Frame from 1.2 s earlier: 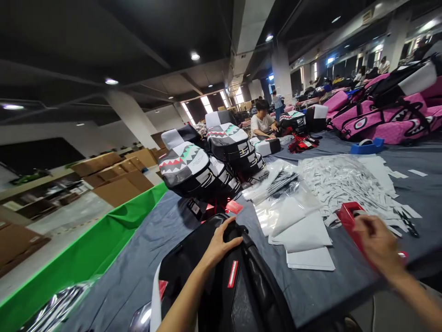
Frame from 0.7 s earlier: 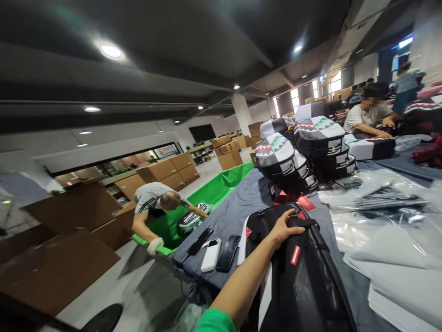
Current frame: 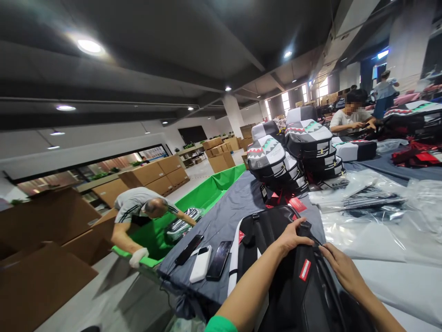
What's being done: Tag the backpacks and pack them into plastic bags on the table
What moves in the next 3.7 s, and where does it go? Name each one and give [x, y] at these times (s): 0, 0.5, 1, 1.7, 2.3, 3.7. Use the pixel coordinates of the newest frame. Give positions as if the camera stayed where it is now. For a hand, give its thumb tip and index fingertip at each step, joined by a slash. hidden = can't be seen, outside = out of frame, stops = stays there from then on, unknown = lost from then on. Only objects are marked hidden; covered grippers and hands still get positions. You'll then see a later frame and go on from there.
black thread snips: [320, 244] [319, 240] [316, 238] [316, 236] [345, 246] [321, 234]
left hand: [316, 246]/[308, 219] [315, 249]/[310, 220] [315, 251]/[311, 222] [312, 247]/[307, 220] [311, 245]/[305, 218] [308, 232]/[308, 233]
right hand: [321, 248]/[324, 258] [315, 241]/[319, 249] [315, 240]/[322, 250] [307, 238]/[310, 232] [331, 246]/[329, 240] [329, 242]/[327, 245]

